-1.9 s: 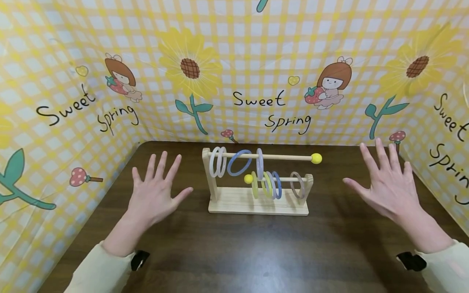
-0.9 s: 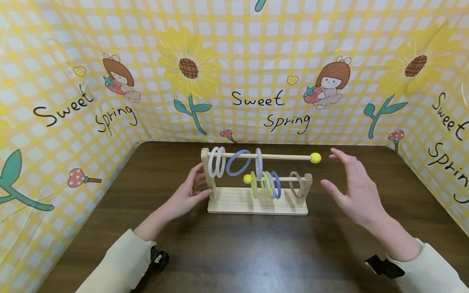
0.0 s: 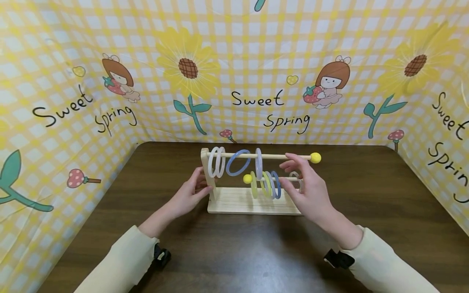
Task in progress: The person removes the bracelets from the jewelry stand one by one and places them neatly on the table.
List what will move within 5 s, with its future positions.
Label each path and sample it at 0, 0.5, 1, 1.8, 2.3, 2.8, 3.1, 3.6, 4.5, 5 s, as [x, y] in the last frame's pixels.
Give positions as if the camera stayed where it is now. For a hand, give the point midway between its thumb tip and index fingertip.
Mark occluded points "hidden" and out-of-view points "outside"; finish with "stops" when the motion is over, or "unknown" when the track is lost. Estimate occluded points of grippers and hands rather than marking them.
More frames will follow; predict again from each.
lavender bracelet: [259, 162] [259, 162] [258, 162] [258, 162] [258, 163] [266, 158] [275, 158] [294, 159] [324, 159] [349, 152]
right hand: [274, 168] [256, 167] [252, 166] [255, 167] [256, 166] [266, 163] [274, 162] [295, 162] [327, 161] [353, 153]

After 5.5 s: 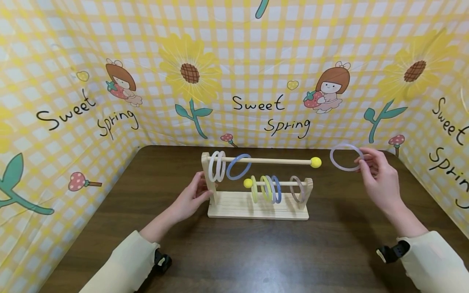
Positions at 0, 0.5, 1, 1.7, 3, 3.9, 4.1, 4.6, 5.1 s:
lavender bracelet: [347, 157] [337, 167] [332, 174] [329, 179] [325, 180] stops
right hand: [351, 155] [338, 163] [331, 167] [326, 173] [324, 172] [336, 153] [338, 152] [323, 155] [289, 169]

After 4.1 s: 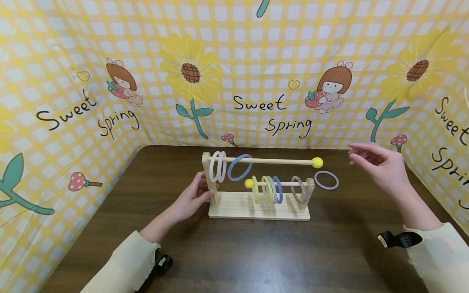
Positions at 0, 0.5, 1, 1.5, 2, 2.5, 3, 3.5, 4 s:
blue bracelet: [240, 167] [240, 167] [240, 167] [240, 167] [240, 167] [240, 167] [241, 168] [243, 169] [252, 168]
right hand: [340, 152] [325, 155] [290, 169] [259, 181] [236, 181] [226, 179] [226, 184] [234, 180] [248, 173]

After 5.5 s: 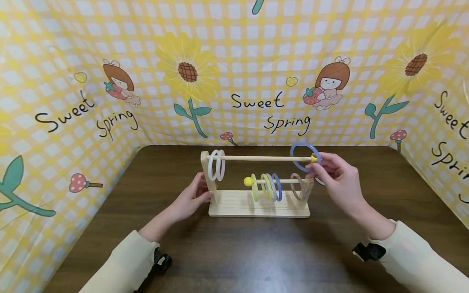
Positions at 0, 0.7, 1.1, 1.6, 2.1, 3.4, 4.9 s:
blue bracelet: [306, 157] [336, 154] [354, 150] [363, 151] [363, 152] [356, 172] [349, 176]
right hand: [303, 162] [334, 157] [356, 149] [365, 145] [364, 147] [353, 164] [346, 171]

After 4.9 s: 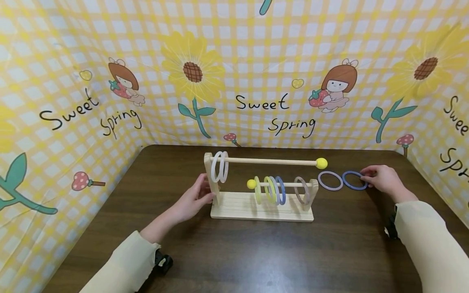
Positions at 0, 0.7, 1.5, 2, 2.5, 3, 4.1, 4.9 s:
pale pink bracelet: [224, 167] [224, 167] [224, 167] [224, 167] [224, 167] [224, 167] [225, 167] [238, 167]
right hand: [351, 175] [354, 150] [301, 155] [248, 178] [224, 179] [215, 180] [218, 177] [230, 175]

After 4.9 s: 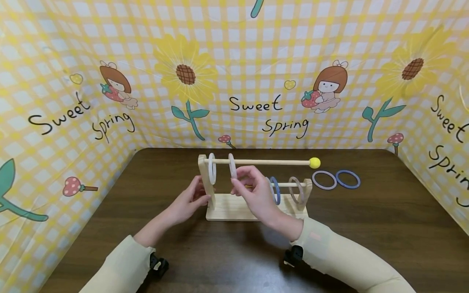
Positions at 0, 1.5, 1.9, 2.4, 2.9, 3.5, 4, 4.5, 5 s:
pale pink bracelet: [233, 168] [280, 170] [295, 171] [304, 170] [313, 164] [337, 158] [358, 156] [369, 158] [375, 160]
right hand: [225, 177] [277, 177] [290, 178] [303, 175] [313, 170] [337, 163] [361, 156] [374, 153] [377, 152]

